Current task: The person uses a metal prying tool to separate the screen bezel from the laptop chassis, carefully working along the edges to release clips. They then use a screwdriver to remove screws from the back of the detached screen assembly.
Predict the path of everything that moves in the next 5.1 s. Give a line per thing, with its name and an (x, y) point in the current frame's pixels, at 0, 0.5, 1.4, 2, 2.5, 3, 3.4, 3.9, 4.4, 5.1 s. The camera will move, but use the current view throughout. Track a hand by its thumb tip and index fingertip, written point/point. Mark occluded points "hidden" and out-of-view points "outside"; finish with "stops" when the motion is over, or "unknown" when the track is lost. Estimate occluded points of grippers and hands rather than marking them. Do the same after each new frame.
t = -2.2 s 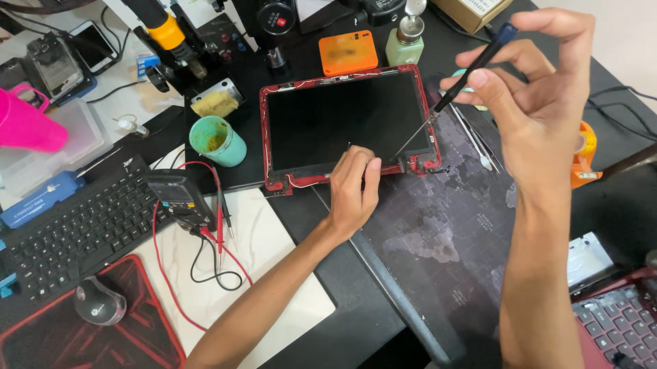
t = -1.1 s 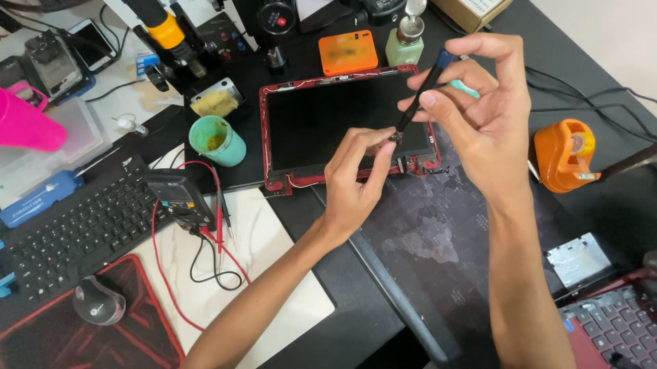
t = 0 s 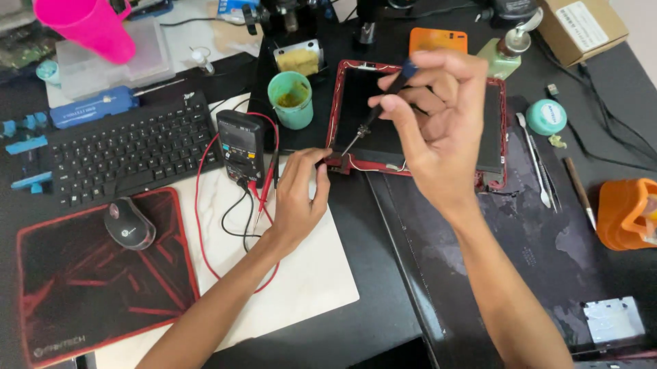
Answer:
black precision screwdriver with blue cap: (374, 113) (362, 117) (359, 132) (365, 129) (361, 135) (360, 131) (360, 128) (358, 139) (363, 130) (359, 133)
left hand: (325, 167)/(327, 153) (333, 179)/(336, 155) (337, 181)/(342, 162) (338, 182)/(340, 150) (337, 183)/(338, 155) (338, 183)/(340, 155) (338, 181)/(339, 157) (341, 184)/(340, 158) (343, 181)/(340, 155) (343, 177)/(340, 157)
right hand: (394, 99)/(436, 62) (366, 115)/(385, 87) (346, 126)/(372, 101) (366, 127)/(373, 112) (349, 142)/(368, 122) (362, 129)/(372, 111) (361, 127)/(370, 106) (351, 141)/(369, 123) (362, 128)/(374, 110) (360, 131)/(366, 108)

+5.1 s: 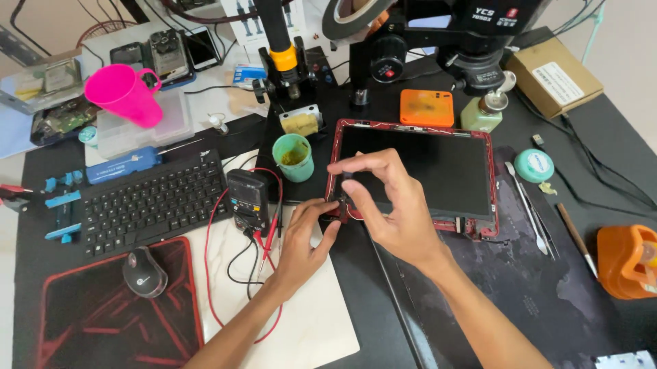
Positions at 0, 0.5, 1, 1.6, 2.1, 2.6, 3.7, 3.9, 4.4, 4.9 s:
black precision screwdriver with blue cap: (344, 188) (346, 182) (366, 162) (373, 165) (341, 184) (355, 187) (360, 208) (352, 213) stops
small dark metal laptop hinge: (338, 213) (338, 213) (338, 213) (338, 213) (338, 213) (338, 213) (324, 213) (323, 212) (328, 223) (329, 221)
left hand: (336, 223)/(332, 204) (325, 216)/(331, 204) (319, 212)/(325, 200) (316, 212)/(320, 208) (324, 218)/(323, 215) (326, 222)/(323, 212) (330, 234)/(330, 223) (319, 233)/(327, 222) (331, 231)/(326, 206) (330, 227)/(328, 218)
right hand: (345, 185)/(349, 166) (348, 184)/(356, 156) (376, 156)/(401, 127) (394, 140)/(421, 111) (342, 176)/(356, 144) (355, 164)/(368, 133) (334, 215)/(345, 203) (333, 218)/(335, 199) (336, 217)/(343, 206) (336, 220)/(343, 211)

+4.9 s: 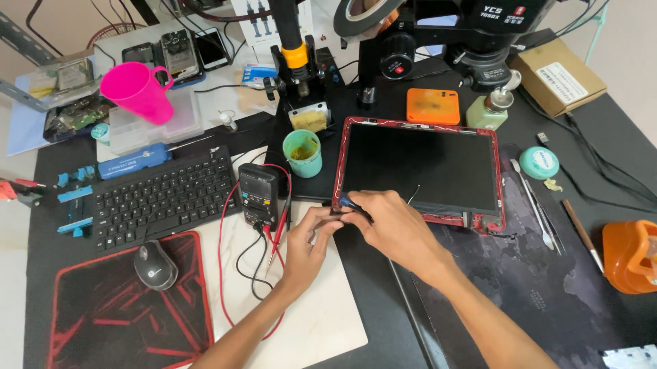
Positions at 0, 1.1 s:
black precision screwdriver with blue cap: (362, 211) (405, 171)
small dark metal laptop hinge: (337, 216) (362, 238)
left hand: (337, 223)/(335, 214) (361, 243)/(353, 239)
right hand: (344, 215)/(352, 206) (393, 175)/(385, 166)

